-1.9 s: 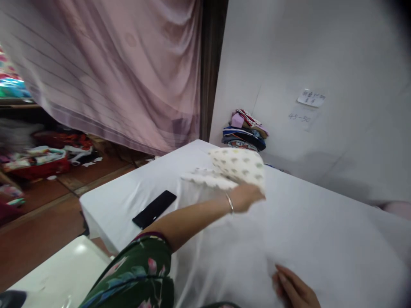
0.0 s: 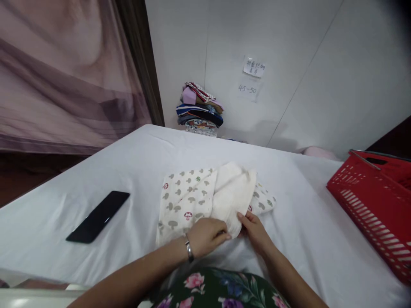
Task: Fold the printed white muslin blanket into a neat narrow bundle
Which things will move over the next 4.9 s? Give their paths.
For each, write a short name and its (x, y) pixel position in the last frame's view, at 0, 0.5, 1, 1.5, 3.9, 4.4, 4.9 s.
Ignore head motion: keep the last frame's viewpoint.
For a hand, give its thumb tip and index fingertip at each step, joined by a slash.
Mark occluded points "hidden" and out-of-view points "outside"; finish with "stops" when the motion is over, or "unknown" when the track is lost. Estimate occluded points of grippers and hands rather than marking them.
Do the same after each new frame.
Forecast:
white muslin blanket with mushroom print: (212, 198) (216, 216) (218, 215) (219, 215) (223, 170) (228, 170) (232, 171)
left hand: (230, 237)/(226, 237) (206, 199)/(201, 192) (217, 209)/(209, 199) (208, 192)/(205, 194) (171, 80)/(181, 85) unknown
right hand: (238, 214)/(234, 218) (243, 222)/(235, 231) (244, 227)/(242, 235) (256, 226)/(252, 224) unknown

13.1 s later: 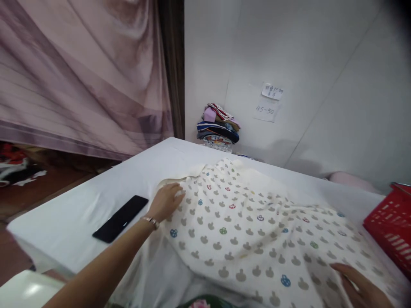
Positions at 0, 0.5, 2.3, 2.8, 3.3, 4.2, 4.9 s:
white muslin blanket with mushroom print: (257, 231) (254, 227) (276, 229) (271, 227) (269, 233) (285, 244) (293, 254)
left hand: (184, 195)/(184, 189) (175, 183)/(172, 178) (243, 181)/(237, 177) (230, 158)/(229, 159) (208, 172)/(207, 175) (223, 209)/(223, 218) (233, 248)/(246, 234)
right hand: (340, 273)/(333, 269) (269, 246)/(265, 233) unknown

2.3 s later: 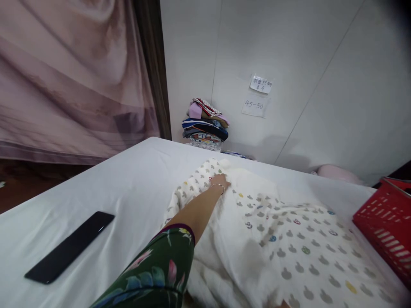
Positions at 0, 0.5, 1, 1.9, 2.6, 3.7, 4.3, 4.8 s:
white muslin blanket with mushroom print: (266, 235) (260, 236) (254, 260) (273, 274) (284, 292) (256, 306) (252, 274) (240, 266)
left hand: (231, 183)/(225, 179) (215, 160)/(214, 160) (176, 185)/(176, 188) (198, 229)/(200, 240) (210, 283)/(226, 261) (211, 239)/(204, 238) (195, 229)/(199, 220) (184, 196)/(183, 189)

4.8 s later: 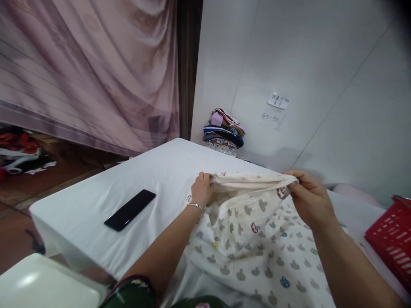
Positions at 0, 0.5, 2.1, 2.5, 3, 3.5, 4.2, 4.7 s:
white muslin blanket with mushroom print: (260, 235) (251, 231) (236, 239) (235, 241) (227, 242) (227, 238) (242, 240) (255, 239)
left hand: (212, 185)/(211, 180) (179, 168)/(183, 170) (130, 203)/(134, 195) (133, 223)/(119, 235) (116, 225)/(117, 231) (153, 205)/(154, 206) (214, 200)/(209, 203) (215, 210)/(213, 221)
right hand: (290, 180)/(285, 175) (293, 176)/(292, 173) (276, 174)/(271, 171) (261, 178)/(256, 176) (249, 176)/(247, 177) (228, 178)/(224, 179) (226, 200)/(224, 194) (226, 212)/(221, 211)

